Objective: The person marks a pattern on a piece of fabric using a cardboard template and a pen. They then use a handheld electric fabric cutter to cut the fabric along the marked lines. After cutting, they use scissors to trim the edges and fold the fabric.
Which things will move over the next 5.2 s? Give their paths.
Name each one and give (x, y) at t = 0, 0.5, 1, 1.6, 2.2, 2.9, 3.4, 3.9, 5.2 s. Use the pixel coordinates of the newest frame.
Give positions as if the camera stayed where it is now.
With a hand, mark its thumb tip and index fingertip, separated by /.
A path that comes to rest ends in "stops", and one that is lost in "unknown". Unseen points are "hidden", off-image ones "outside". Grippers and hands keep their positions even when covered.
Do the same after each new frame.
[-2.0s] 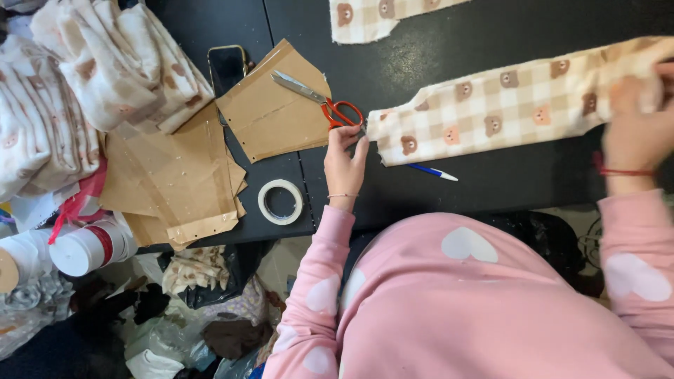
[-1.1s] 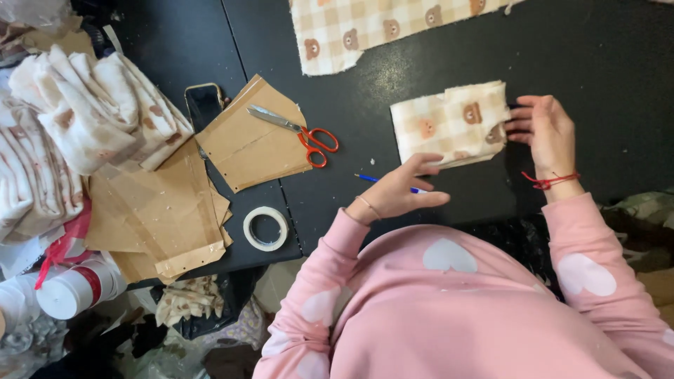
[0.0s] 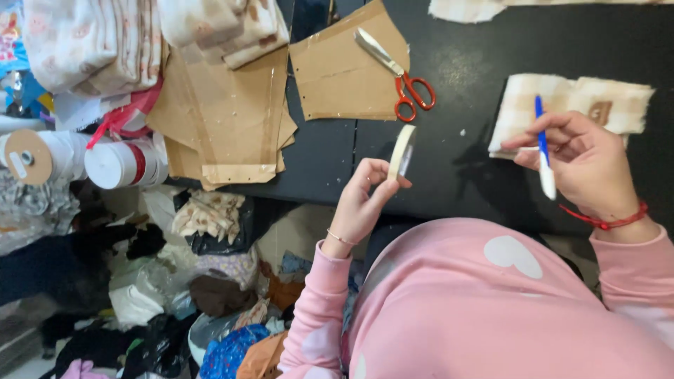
roll of masking tape: (401, 154) (493, 210) (499, 220) (495, 217) (494, 217) (463, 173) (461, 173) (447, 184) (445, 193)
blue pen with white cap: (543, 145) (652, 144) (632, 182) (609, 172) (608, 170) (571, 227) (564, 226) (561, 220) (520, 228)
left hand: (393, 180)/(389, 172) (470, 227)/(474, 219) (491, 224)/(490, 232) (490, 221)/(489, 230) (490, 221)/(485, 229) (485, 206)/(479, 195) (489, 206)/(478, 195) (478, 193)/(481, 177) (460, 186)/(455, 184)
right hand: (524, 151)/(525, 125) (596, 157)/(574, 157) (514, 198)/(527, 209) (503, 188)/(514, 203) (506, 185)/(517, 200) (504, 187)/(512, 178) (499, 188)/(508, 182) (498, 188)/(502, 186) (474, 195)/(482, 187)

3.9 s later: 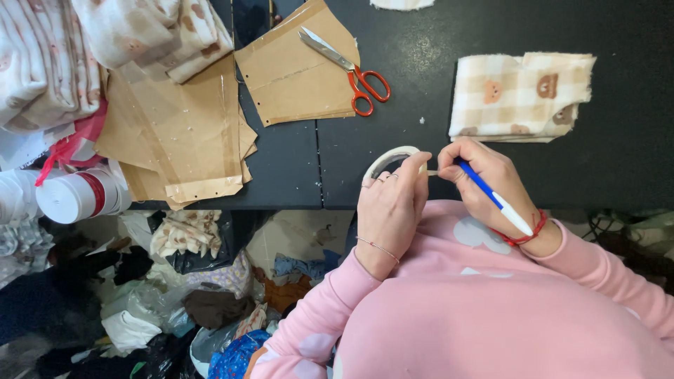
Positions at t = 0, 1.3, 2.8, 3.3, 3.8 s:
narrow cut piece of bear-print checked fabric: (519, 96) (519, 96) (498, 102) outside outside
roll of masking tape: (395, 171) (398, 180) (289, 151) stops
blue pen with white cap: (492, 195) (449, 211) hidden (601, 85) (571, 139)
left hand: (424, 176)/(424, 159) (408, 171)/(403, 169) (484, 112)/(488, 105) (116, 25)/(122, 6) (213, 25)/(206, 16)
right hand: (444, 169)/(447, 166) (421, 178)/(426, 169) unknown

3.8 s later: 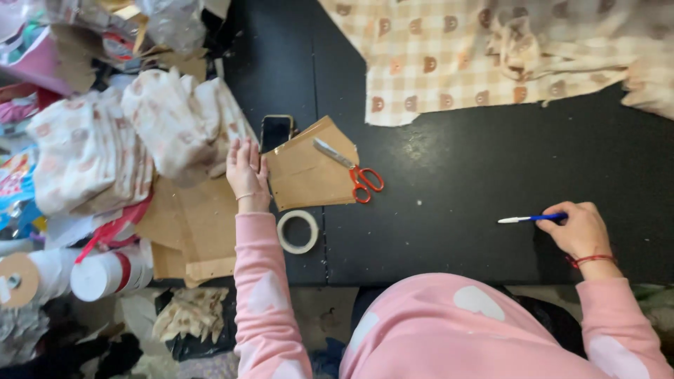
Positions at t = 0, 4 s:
large sheet of bear-print checked fabric: (495, 53) (534, 155)
left hand: (246, 145)/(241, 138) (385, 188)/(372, 188)
right hand: (541, 223)/(549, 215) (661, 225)/(644, 232)

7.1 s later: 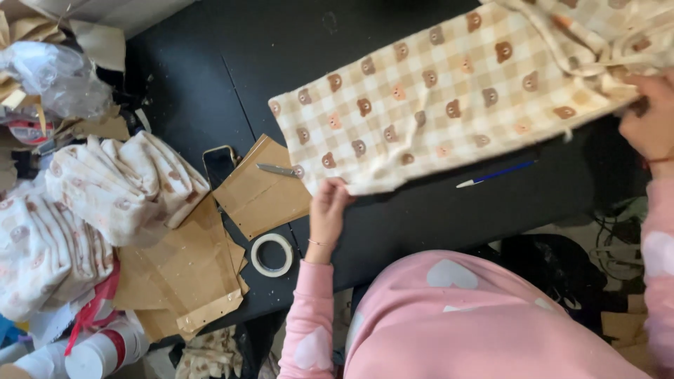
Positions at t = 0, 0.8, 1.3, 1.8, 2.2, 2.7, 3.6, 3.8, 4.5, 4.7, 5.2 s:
large sheet of bear-print checked fabric: (453, 95) (352, 49) (443, 95) (434, 117) (435, 116) (514, 87) (499, 95) (500, 92) (486, 91) (492, 87) (485, 92)
left hand: (341, 189)/(342, 189) outside (313, 277)/(315, 278) (294, 229)/(288, 226) (268, 222)/(262, 232) (389, 69)/(388, 43) (366, 84)/(359, 78) (362, 87)/(355, 80) (340, 81)/(334, 78) (354, 79)/(345, 74) (328, 82)/(323, 83)

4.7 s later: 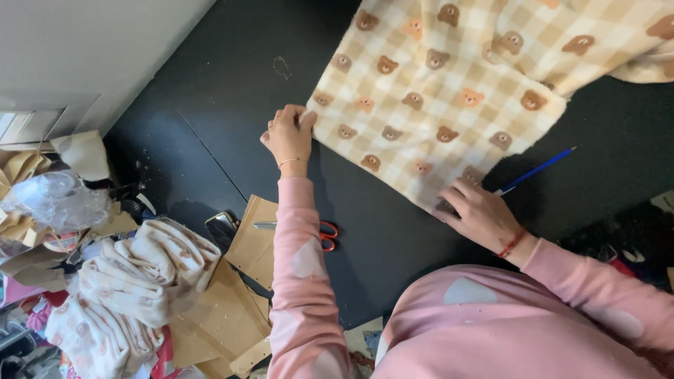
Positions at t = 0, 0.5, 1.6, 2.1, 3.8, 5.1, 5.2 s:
large sheet of bear-print checked fabric: (453, 79) (448, 84) outside outside outside stops
blue pen with white cap: (537, 171) (537, 171) (537, 171) (537, 171) hidden (167, 283) (168, 285)
large brown cardboard template: (219, 321) (219, 321) (219, 321) (219, 321) (219, 321) (218, 301) (217, 312)
left hand: (311, 115)/(302, 111) (287, 125)/(284, 127) outside outside (277, 329)/(273, 337) (244, 314)/(242, 315) (248, 331)/(242, 331)
right hand: (438, 209)/(447, 198) (428, 224)/(435, 218) outside outside unknown

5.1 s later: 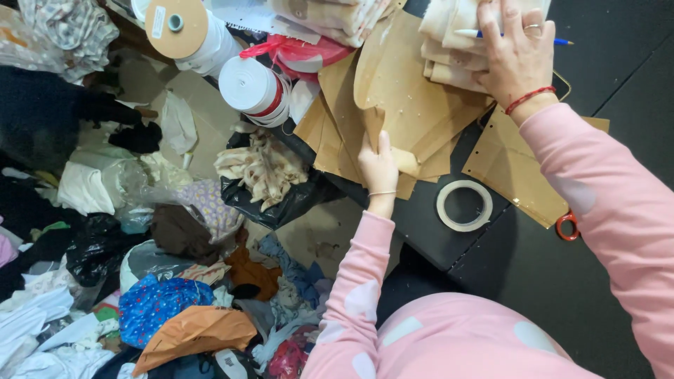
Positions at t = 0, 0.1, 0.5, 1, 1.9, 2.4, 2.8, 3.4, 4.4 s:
blue pen with white cap: (514, 38) (509, 38) (563, 62) (636, 293) outside outside outside outside outside
large brown cardboard template: (411, 95) (402, 101) (415, 116) (560, 131) outside outside outside outside outside
left hand: (385, 134)/(372, 123) (365, 147)/(356, 131) (375, 204)/(387, 188) (493, 226)/(522, 227) outside outside outside outside outside
right hand: (482, 76)/(487, 13) (480, 75)/(485, 15) (516, 80)/(556, 40) (574, 275)/(537, 243) outside outside/(671, 357) outside/(662, 358) outside/(668, 356) outside

